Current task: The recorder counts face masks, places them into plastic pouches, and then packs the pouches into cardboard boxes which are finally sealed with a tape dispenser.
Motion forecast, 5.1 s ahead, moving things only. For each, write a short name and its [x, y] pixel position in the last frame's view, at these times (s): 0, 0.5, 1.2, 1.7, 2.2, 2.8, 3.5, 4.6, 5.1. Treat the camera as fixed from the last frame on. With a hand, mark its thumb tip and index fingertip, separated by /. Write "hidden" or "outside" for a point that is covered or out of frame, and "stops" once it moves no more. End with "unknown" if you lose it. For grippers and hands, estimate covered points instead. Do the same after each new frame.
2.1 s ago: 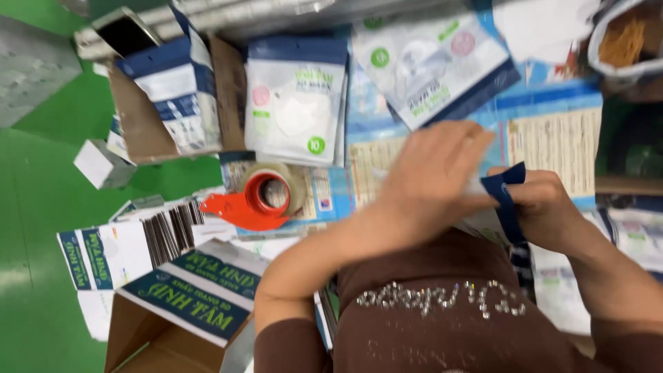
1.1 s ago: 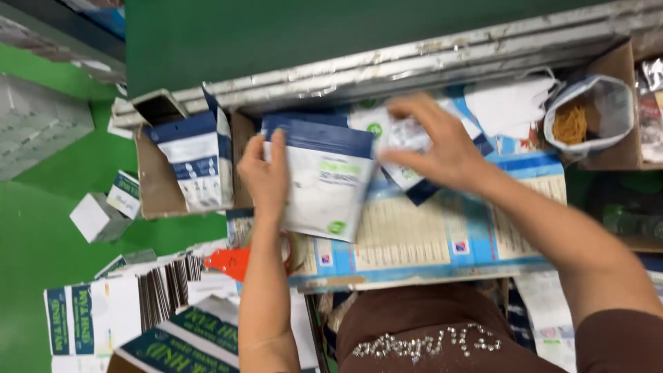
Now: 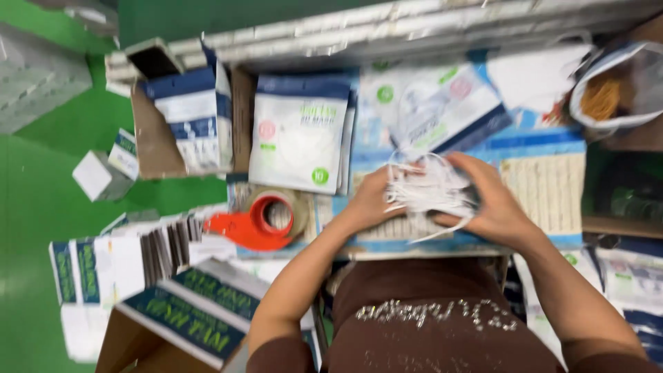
white and navy mask pouch: [440, 104] [440, 104] [440, 104] [438, 105] [453, 124] [492, 237] [471, 241] [286, 126] [286, 123]
bundle of white masks: [428, 194] [431, 189] [530, 179] [540, 159] [543, 182] hidden hidden hidden hidden
left hand: [418, 197]/[418, 167] [436, 229]/[433, 189] [452, 178]/[457, 161] [459, 152]/[457, 150] [480, 188]/[480, 172] [510, 257]/[504, 215] [476, 224]/[466, 220] [284, 107]/[257, 82] [412, 195]/[410, 155]
right hand: [442, 214]/[450, 154] [442, 213]/[452, 181] [488, 199]/[485, 172] [498, 171]/[500, 152] [490, 187]/[488, 167] [503, 234]/[500, 234] [484, 241]/[488, 241] outside [427, 211]/[438, 155]

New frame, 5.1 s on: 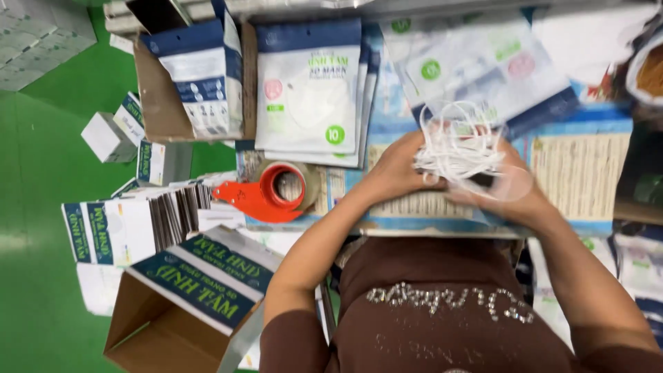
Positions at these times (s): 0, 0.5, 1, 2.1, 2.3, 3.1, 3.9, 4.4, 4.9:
white and navy mask pouch: [487, 75] [487, 75] [487, 75] [486, 72] [501, 104] [501, 229] [469, 207] [312, 95] [306, 85]
bundle of white masks: [461, 150] [455, 199] [497, 237] [557, 149] [585, 151] hidden hidden hidden hidden
left hand: [441, 174]/[444, 130] [440, 212]/[447, 185] [469, 229]/[490, 219] [495, 119]/[494, 115] [517, 165]/[528, 154] [529, 232]/[527, 206] [461, 180]/[449, 167] [305, 83]/[260, 48] [317, 79]/[285, 42]
right hand: [457, 192]/[475, 131] [472, 217]/[476, 188] [486, 223]/[482, 178] [516, 158]/[526, 134] [525, 160]/[530, 144] [512, 228]/[512, 226] [515, 213]/[519, 214] unknown

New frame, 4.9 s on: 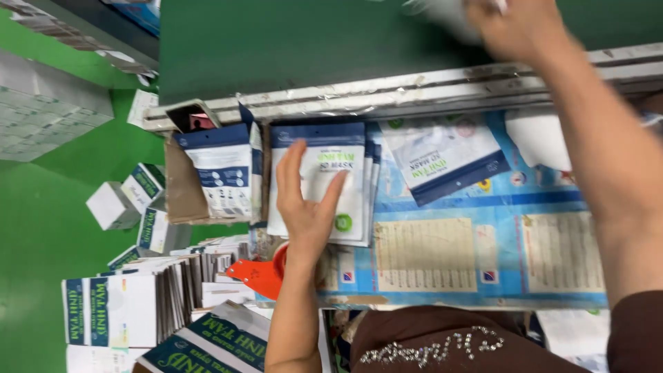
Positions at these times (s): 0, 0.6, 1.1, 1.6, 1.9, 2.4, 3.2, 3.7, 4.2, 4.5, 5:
white and navy mask pouch: [443, 155] [443, 155] [443, 155] [443, 155] [443, 155] [444, 136] [458, 181] [486, 276] [540, 305] [511, 302] [488, 300]
bundle of white masks: hidden [565, 239] [476, 239] [492, 302] [537, 236] [532, 215] [514, 242] hidden hidden hidden hidden
left hand: [339, 175]/[311, 147] [436, 253]/[455, 207] [474, 273]/[475, 234] [472, 285]/[481, 251] [463, 207]/[471, 187] [454, 176]/[454, 172] [492, 249]/[488, 235] [550, 330]/[537, 301] [545, 307]/[542, 293] [519, 296]/[515, 285] [503, 291]/[499, 283]

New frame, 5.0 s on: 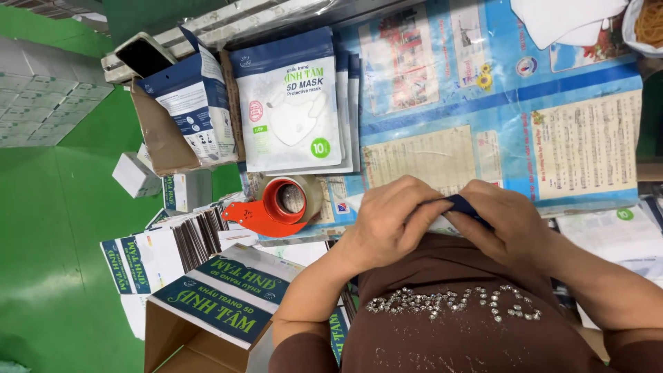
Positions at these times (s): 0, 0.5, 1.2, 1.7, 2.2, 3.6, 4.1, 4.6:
white and navy mask pouch: [445, 216] [424, 184] [289, 111] [284, 109] stops
stack of empty mask pouches: hidden hidden [595, 224] [579, 210] outside [418, 36] [437, 52] [437, 52]
left hand: [442, 202]/[437, 194] [396, 170]/[376, 156] [270, 119]/[257, 103] [328, 109]/[318, 95] outside [374, 49]/[361, 43] [408, 118]/[375, 92] [384, 141]/[356, 111]
right hand: [449, 221]/[447, 203] [468, 193]/[470, 187] [608, 201]/[629, 199] [587, 186]/[618, 189] outside/[629, 310] unknown

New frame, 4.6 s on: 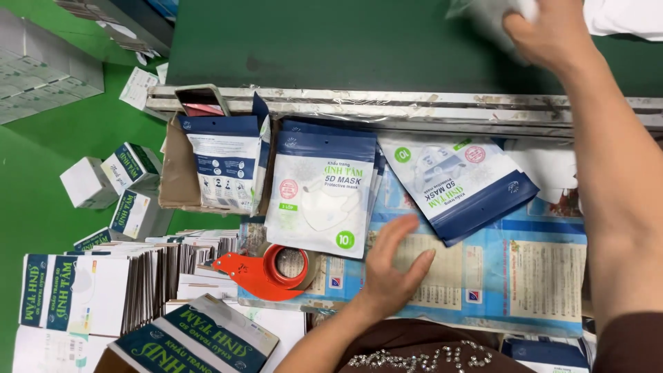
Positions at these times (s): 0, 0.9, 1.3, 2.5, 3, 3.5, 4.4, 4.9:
white and navy mask pouch: hidden hidden hidden [471, 169] [439, 192] [461, 228] [503, 322] [495, 324]
bundle of white masks: hidden [453, 296] [461, 292] [558, 248] [537, 199] [548, 282] hidden hidden
left hand: [429, 250]/[410, 215] [437, 304]/[445, 260] [451, 309]/[459, 280] [481, 208]/[476, 206] [477, 214]/[473, 213] [512, 292]/[503, 270] [527, 347]/[521, 323] [500, 328]/[490, 316]

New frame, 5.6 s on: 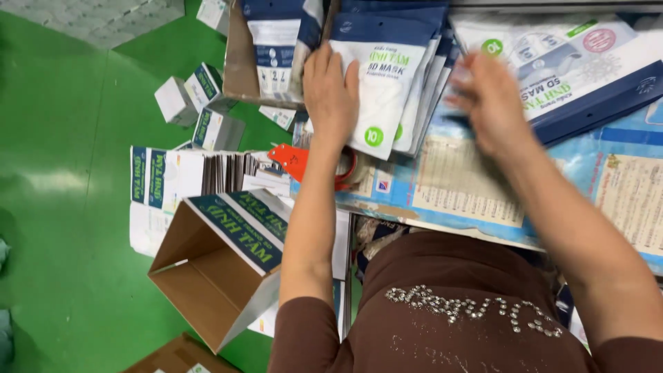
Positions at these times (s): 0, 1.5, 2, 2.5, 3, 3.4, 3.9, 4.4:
white and navy mask pouch: [375, 85] [172, 274] [237, 286] [156, 259] stops
stack of filled mask pouches: hidden [379, 95] [379, 95] [372, 93] [445, 51] [495, 50] [482, 83] [450, 127]
mask pouch with instruction panel: [278, 47] [278, 47] [278, 47] [278, 47] [280, 71] [441, 12] [439, 103] hidden
mask pouch with instruction panel: hidden hidden hidden hidden hidden [255, 73] [289, 57] [334, 120]
left hand: [357, 66]/[338, 56] [199, 300]/[198, 281] [242, 258]/[247, 257] [213, 187]/[201, 184] [271, 51]/[256, 35] [359, 72]/[360, 51] [282, 53]/[251, 45] [375, 119]/[386, 88]
right hand: [482, 56]/[467, 54] [451, 245]/[432, 208] [418, 226]/[411, 206] [392, 103]/[391, 96] [461, 86]/[445, 64] [464, 73]/[435, 73] [474, 98]/[442, 83] [513, 140]/[496, 124]

